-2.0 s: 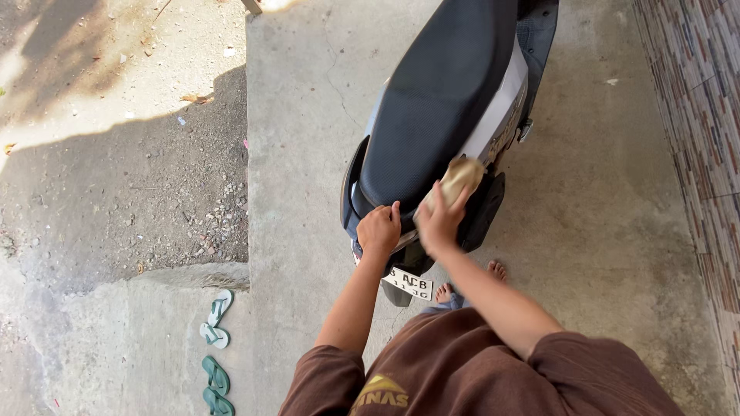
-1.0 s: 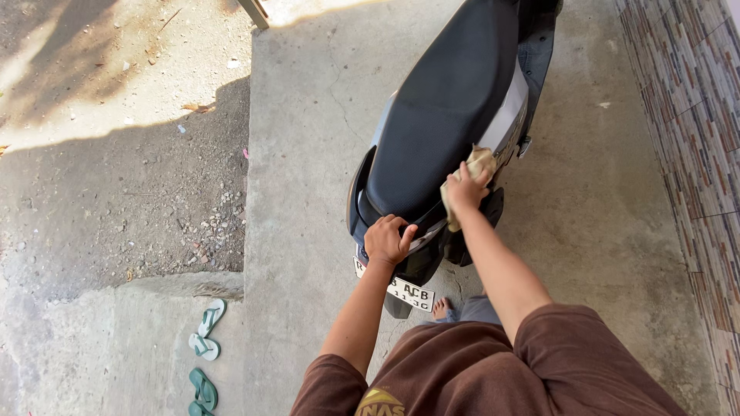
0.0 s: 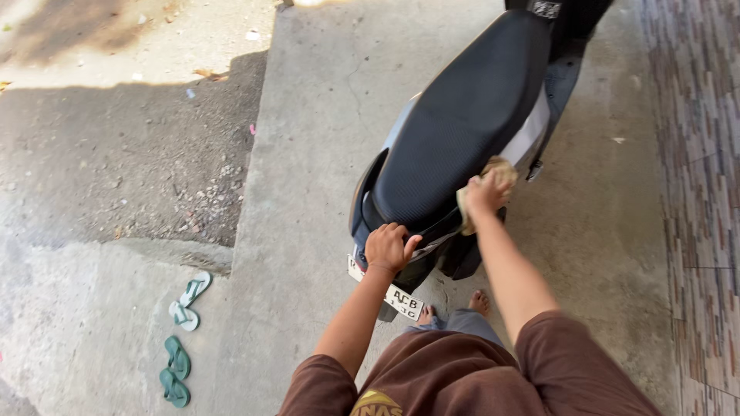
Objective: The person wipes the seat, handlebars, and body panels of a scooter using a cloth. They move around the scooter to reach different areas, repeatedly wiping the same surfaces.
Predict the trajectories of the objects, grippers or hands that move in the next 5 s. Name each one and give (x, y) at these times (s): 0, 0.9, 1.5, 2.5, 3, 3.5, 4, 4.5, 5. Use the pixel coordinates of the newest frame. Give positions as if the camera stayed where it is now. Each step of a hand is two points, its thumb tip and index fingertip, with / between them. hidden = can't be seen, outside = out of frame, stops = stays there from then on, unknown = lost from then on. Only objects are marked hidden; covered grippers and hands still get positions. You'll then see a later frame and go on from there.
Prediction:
beige cleaning cloth: (488, 187) (396, 211) (360, 187) (407, 111) (449, 102) (475, 109) (456, 145) (455, 125) (422, 108)
left hand: (422, 237)/(405, 241) (336, 249)/(333, 237) (360, 213)/(322, 207) (373, 197)/(338, 194) (378, 200)/(346, 194) (386, 210)/(356, 201) (458, 144)/(418, 128) (469, 125)/(427, 115) (470, 122)/(427, 113)
right hand: (474, 178)/(495, 168) (386, 232)/(375, 213) (347, 200)/(351, 182) (392, 120)/(392, 106) (429, 105)/(437, 97) (458, 114)/(461, 111) (452, 171)/(445, 159) (450, 155)/(440, 151) (416, 130)/(403, 113)

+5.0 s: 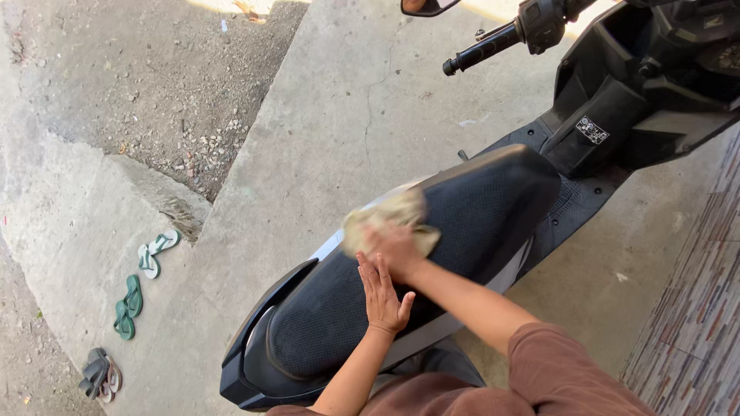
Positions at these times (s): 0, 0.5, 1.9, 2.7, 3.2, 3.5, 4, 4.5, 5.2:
beige cleaning cloth: (388, 224) (394, 199) (445, 283) (288, 337) (324, 346) (229, 349) (200, 386) (243, 400) (244, 349)
left hand: (415, 291)/(377, 254) (422, 292)/(383, 256) (401, 271)/(395, 235) (217, 365)/(224, 312) (220, 316)/(246, 291) (220, 309)/(250, 291) (199, 329)/(219, 316) (188, 330)/(200, 313) (230, 340)/(244, 321)
right hand: (369, 251)/(365, 221) (375, 214)/(380, 210) (404, 285)/(432, 273) (269, 358)/(271, 347) (309, 360)/(314, 350) (211, 356)/(211, 351) (191, 399)/(187, 385) (230, 415)/(234, 401) (217, 362)/(221, 338)

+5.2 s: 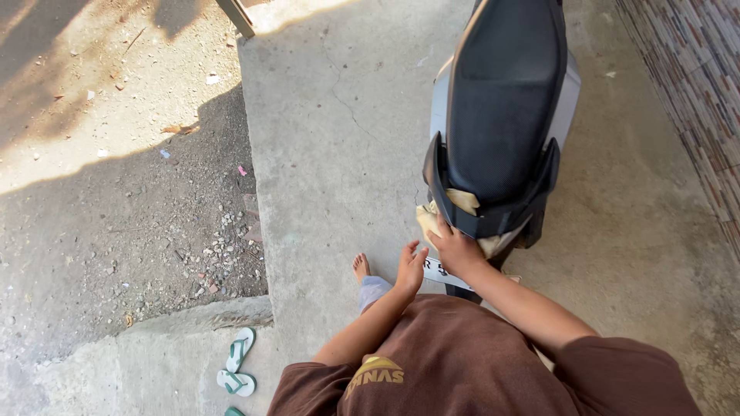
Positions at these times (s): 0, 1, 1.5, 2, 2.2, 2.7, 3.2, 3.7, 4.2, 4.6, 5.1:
beige cleaning cloth: (456, 220) (403, 241) (433, 168) (420, 136) (418, 158) (422, 142) (429, 76) (431, 87) (405, 156) (387, 161) (399, 156)
left hand: (428, 252)/(421, 243) (382, 216)/(383, 201) (441, 196)/(436, 171) (428, 165)/(427, 138) (420, 176)/(424, 154) (423, 146)/(429, 135) (428, 86)/(431, 64) (438, 85)/(443, 77) (409, 162)/(408, 147) (391, 188)/(398, 171) (405, 156)/(401, 143)
right hand: (443, 252)/(430, 233) (396, 252)/(392, 237) (466, 152)/(473, 137) (505, 143)/(526, 120) (500, 146)/(519, 124) (504, 190)/(524, 164) (502, 212)/(521, 185) (498, 188)/(518, 161) (484, 156)/(503, 132) (468, 150)/(488, 125) (488, 132)/(509, 112)

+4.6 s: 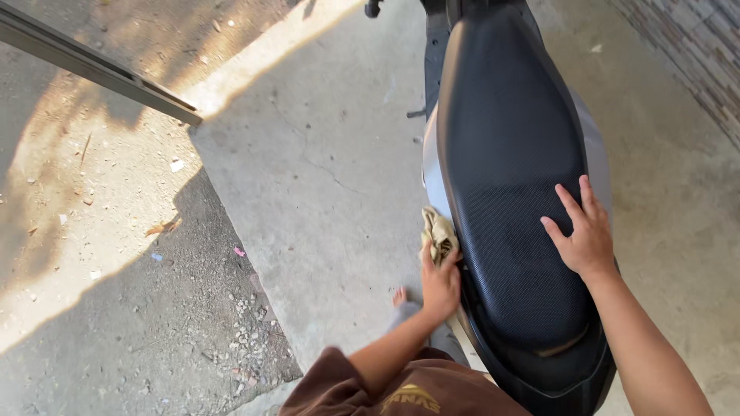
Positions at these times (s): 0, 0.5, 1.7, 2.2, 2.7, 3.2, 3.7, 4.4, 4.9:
beige cleaning cloth: (439, 237) (448, 223) (578, 305) (578, 289) (590, 265) (599, 176) (606, 169) (619, 104) (610, 142)
left hand: (454, 267)/(456, 246) (455, 224)/(444, 207) (513, 282)/(487, 248) (537, 332)/(525, 303) (605, 310)/(555, 263) (612, 297)/(562, 251) (620, 304)/(570, 258) (638, 318)/(576, 272) (621, 288)/(560, 256)
right hand: (544, 218)/(559, 184) (565, 196)/(582, 165) (536, 309)/(534, 285) (587, 280)/(583, 275) (574, 294)/(587, 285) (609, 188)/(605, 172) (590, 171)/(610, 150) (594, 122)/(592, 110) (581, 176)/(579, 136)

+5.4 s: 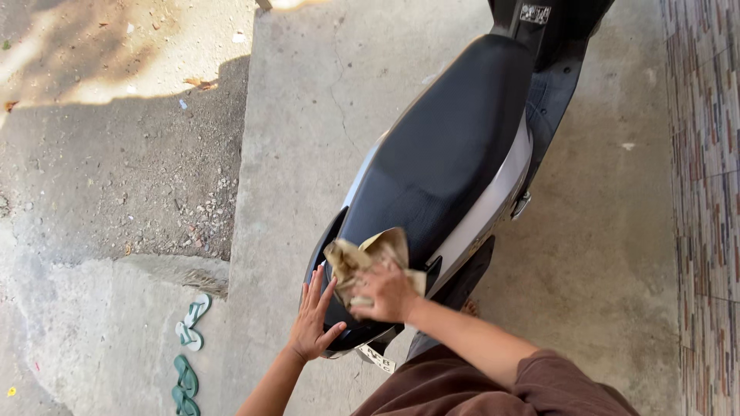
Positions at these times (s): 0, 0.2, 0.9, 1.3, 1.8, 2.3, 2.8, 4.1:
beige cleaning cloth: (372, 268) (451, 153) (438, 122) (393, 142) (377, 165) (494, 51) (467, 86) (463, 223)
left hand: (347, 320)/(334, 275) (350, 320)/(337, 275) (361, 298)/(324, 263) (430, 183)/(391, 159) (418, 168)/(375, 154) (420, 169)/(380, 157) (416, 172)/(381, 156) (400, 171)/(368, 157)
right hand: (353, 298)/(353, 272) (407, 172)/(421, 144) (396, 145)/(404, 130) (375, 170)/(376, 154) (366, 185)/(360, 177) (468, 38)/(481, 42) (436, 118)/(443, 94) (444, 240)/(455, 225)

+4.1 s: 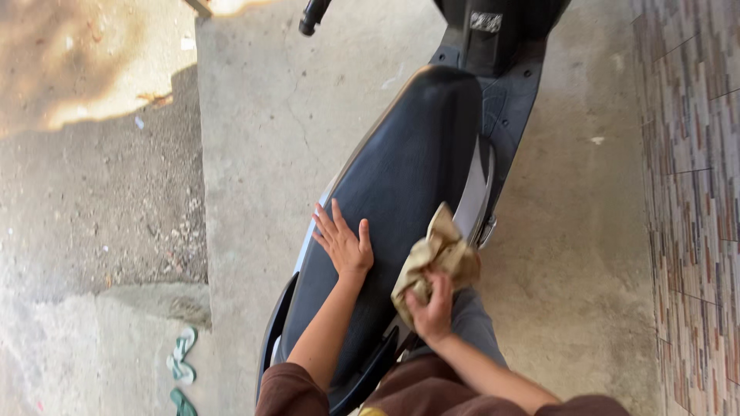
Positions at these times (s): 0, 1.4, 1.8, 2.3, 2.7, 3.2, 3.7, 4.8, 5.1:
beige cleaning cloth: (435, 266) (447, 278) (501, 174) outside outside outside outside outside outside
left hand: (366, 218)/(333, 201) (376, 217)/(343, 199) (358, 234)/(325, 217) (418, 205)/(384, 195) (421, 165)/(386, 154) (432, 139)/(400, 126) (435, 148)/(404, 141) outside outside
right hand: (415, 286)/(428, 266) (428, 296)/(439, 275) (499, 157)/(493, 158) (561, 3)/outside (518, 16)/(504, 4) outside outside outside outside

